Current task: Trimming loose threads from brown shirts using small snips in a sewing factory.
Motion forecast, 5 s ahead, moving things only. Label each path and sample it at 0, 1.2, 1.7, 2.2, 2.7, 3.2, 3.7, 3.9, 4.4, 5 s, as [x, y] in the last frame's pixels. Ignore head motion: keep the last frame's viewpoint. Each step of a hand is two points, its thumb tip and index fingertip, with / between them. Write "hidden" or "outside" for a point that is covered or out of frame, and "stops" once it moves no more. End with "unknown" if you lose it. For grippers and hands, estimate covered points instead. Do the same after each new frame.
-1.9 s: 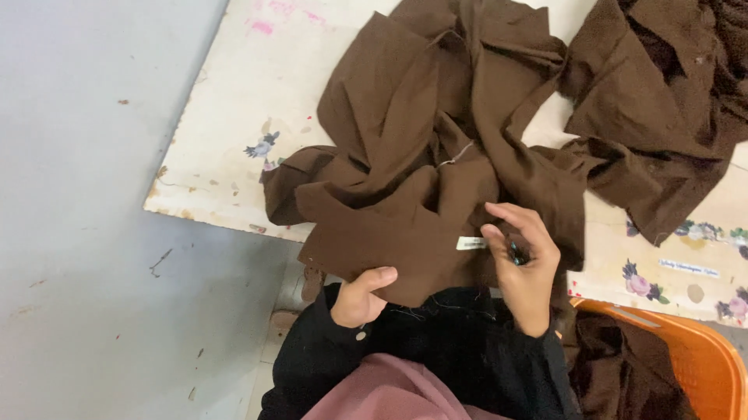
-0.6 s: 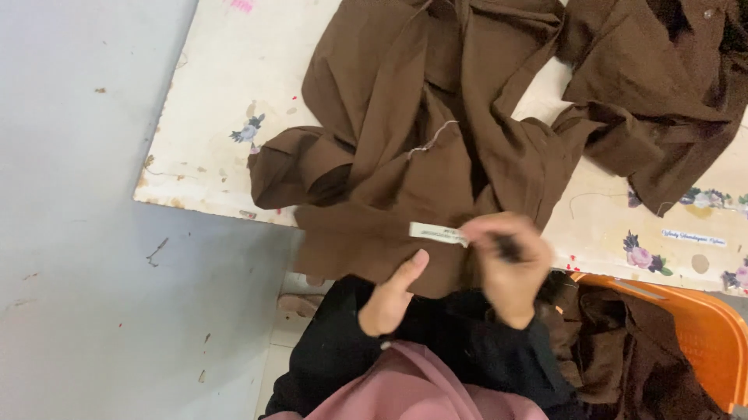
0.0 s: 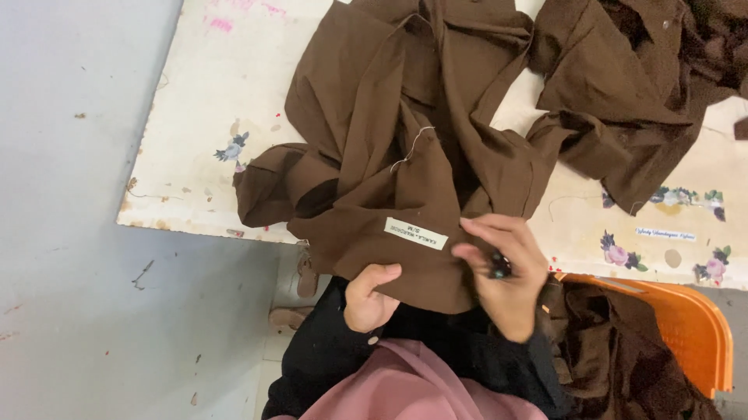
brown shirt with white label: [403, 152] [415, 143] [399, 170] [395, 153] [396, 139] [397, 150] [406, 159] [407, 160] [407, 161] [407, 174]
small black thread snips: [499, 265] [507, 252] [518, 260] [490, 254] [488, 282] [521, 307] [522, 310] [523, 311] [524, 315] [478, 305]
left hand: [394, 271]/[399, 255] [414, 275]/[415, 271] [421, 279]/[431, 275] [442, 277]/[448, 245] [386, 261]/[399, 247] [388, 272]/[397, 254] [396, 282]/[408, 255] [402, 287]/[410, 256] [389, 288]/[393, 256] [393, 298]/[401, 274]
right hand: [453, 242]/[465, 224] [482, 242]/[479, 233] [492, 246]/[498, 219] [463, 233]/[465, 218] [455, 272]/[465, 246] [506, 284]/[518, 281] [561, 347]/[552, 360] [449, 289]/[458, 273] [528, 305]/[513, 324] [450, 287]/[450, 294]

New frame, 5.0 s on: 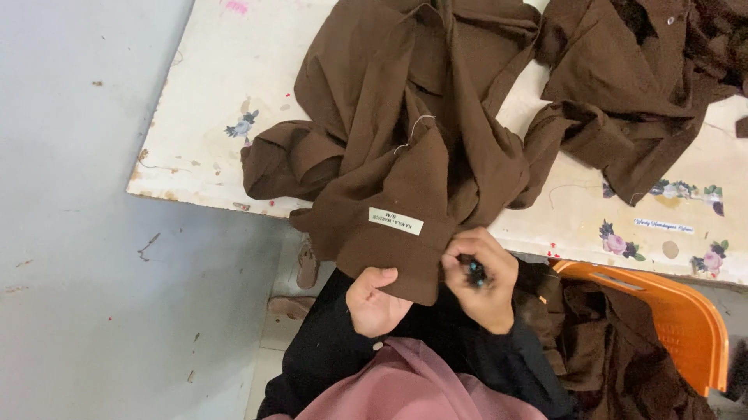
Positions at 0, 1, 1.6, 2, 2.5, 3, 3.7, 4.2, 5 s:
small black thread snips: [473, 271] [559, 275] [444, 303] [544, 290] [517, 268] [485, 288] [507, 271] [484, 270] [531, 283]
left hand: [391, 272]/[399, 247] [388, 266]/[385, 229] [405, 293]/[427, 273] [383, 280]/[402, 252] [431, 276]/[423, 245] [449, 282]/[443, 267] [440, 275]/[432, 265] [446, 279]/[440, 269] [440, 272]/[434, 263]
right hand: [446, 252]/[446, 260] [532, 255]/[534, 262] [417, 305]/[429, 276] [541, 268]/[529, 286] [485, 245]/[489, 252] [469, 252]/[463, 255] [483, 290]/[500, 253] [468, 270]/[479, 264] [494, 269]/[489, 274]

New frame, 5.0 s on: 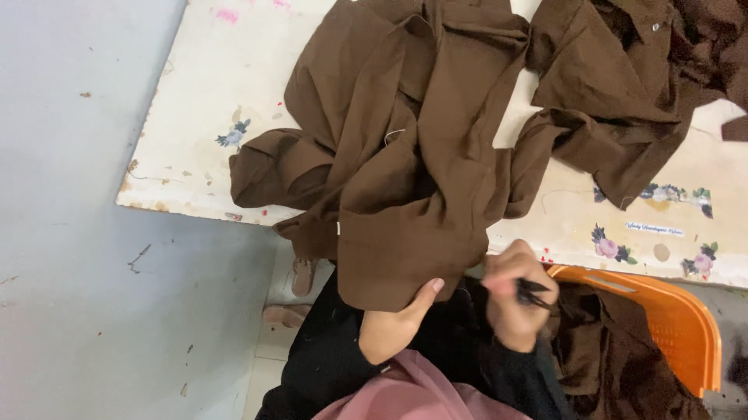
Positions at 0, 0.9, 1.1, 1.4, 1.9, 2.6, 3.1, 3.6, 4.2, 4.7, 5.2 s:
brown shirt with white label: [397, 157] [401, 158] [397, 159] [403, 158] [403, 160] [405, 162] [405, 160] [411, 168] [389, 145] [328, 128] [335, 135]
small black thread snips: [529, 293] [528, 270] [528, 266] [508, 279] [528, 288] [510, 292] [532, 309] [601, 297] [523, 262] [417, 241] [449, 242]
left hand: [438, 281]/[432, 272] [430, 281]/[426, 272] [429, 288]/[423, 270] [447, 276]/[447, 257] [449, 276]/[458, 294] [452, 278]/[460, 296] [450, 281]/[458, 301] [427, 295]/[434, 323] [316, 192]/[302, 170] [348, 247]/[360, 206] [299, 233]/[318, 217]
right hand: [492, 278]/[488, 283] [543, 300]/[546, 326] [516, 259]/[482, 245] [472, 251]/[473, 265] [513, 304]/[515, 265] [492, 284]/[498, 279] [510, 301]/[515, 288] [573, 258]/[583, 257] [529, 266]/[496, 232] [429, 242]/[395, 207] [420, 235]/[419, 228]

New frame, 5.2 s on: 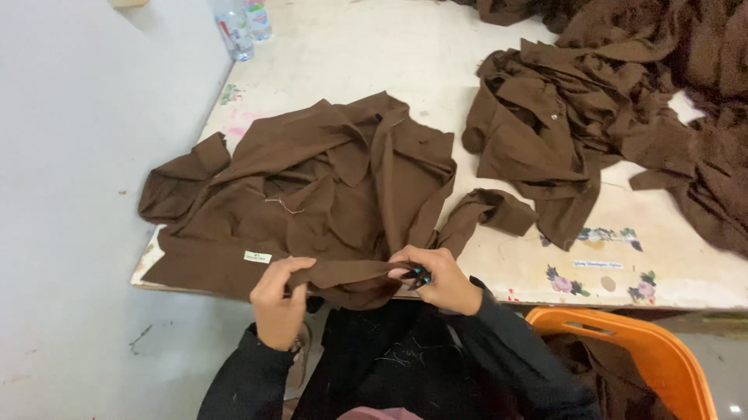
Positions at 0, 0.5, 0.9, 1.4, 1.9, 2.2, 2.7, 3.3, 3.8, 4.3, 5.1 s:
brown shirt with white label: [321, 204] [347, 221] [382, 120] [377, 152] [350, 148] [359, 146] [368, 147] [375, 140] [374, 147] [344, 148] [374, 148]
small black thread snips: [416, 275] [594, 227] outside [520, 101] [462, 116] [476, 105] [523, 105] [558, 93] [551, 94] [493, 108] [558, 114]
left hand: [295, 281]/[310, 265] [237, 260]/[243, 233] [213, 44]/[208, 32] [396, 88]/[391, 108] [419, 129]/[415, 112] [384, 85]/[388, 107] [321, 70]/[289, 101] [336, 86]/[326, 81] [345, 61]/[340, 84] [434, 106]/[443, 108] [324, 63]/[312, 86]
right hand: [393, 272]/[391, 267] [578, 223]/[580, 200] [717, 101]/[725, 65] [487, 99]/[490, 65] [430, 116]/[432, 115] [446, 100]/[447, 112] [490, 118]/[495, 121] [549, 80]/[541, 79] [523, 90]/[520, 100] [464, 104]/[468, 125] [523, 128]/[529, 115]

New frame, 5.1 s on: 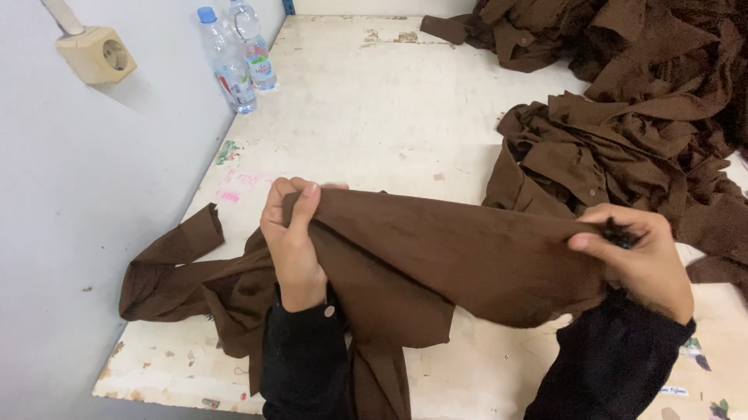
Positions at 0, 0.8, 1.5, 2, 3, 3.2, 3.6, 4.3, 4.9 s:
brown shirt with white label: [380, 268] [340, 271] stops
small black thread snips: [618, 234] [539, 216] [499, 249] [528, 249] [574, 226] [547, 248] [521, 265] [570, 299] [513, 258]
left hand: [316, 186]/[301, 215] [443, 222]/[431, 222] [441, 227]/[432, 228] [439, 237]/[421, 238] [465, 244]/[464, 250] [462, 240]/[460, 245] [464, 244]/[461, 237] [420, 251]/[459, 242] [434, 262]/[450, 256]
right hand: [570, 244]/[578, 228] [503, 210]/[499, 195] [476, 223]/[470, 243] [483, 226]/[485, 205] [530, 198]/[529, 191] [523, 248]/[529, 196] [483, 242]/[496, 229] [539, 311]/[528, 316] [484, 256]/[491, 242]

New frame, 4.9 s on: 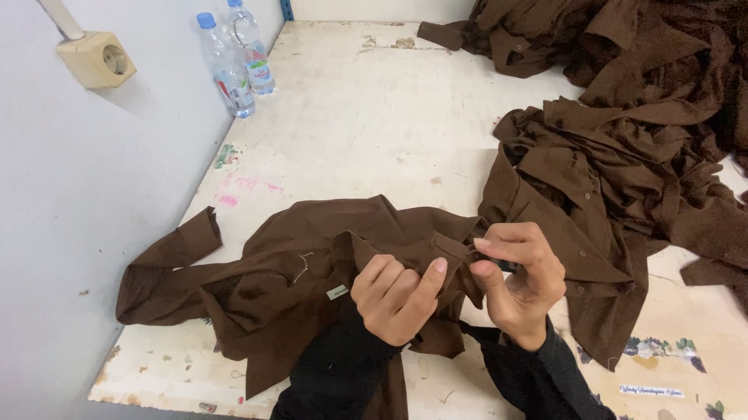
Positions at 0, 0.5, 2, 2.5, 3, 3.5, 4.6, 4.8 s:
brown shirt with white label: [330, 278] [329, 278] [392, 282] [376, 299] [421, 296] [396, 288] [383, 312] [390, 335]
small black thread snips: [505, 265] [510, 269] [654, 229] [574, 269] [517, 297] [476, 318] [486, 326] [497, 359]
left hand: [427, 269]/[442, 262] [419, 269]/[439, 261] [403, 239]/[394, 224] [170, 251]/[197, 241] [226, 219]/[231, 188] outside outside outside
right hand: [476, 262]/[483, 248] [480, 261]/[488, 254] [636, 197]/[650, 208] unknown

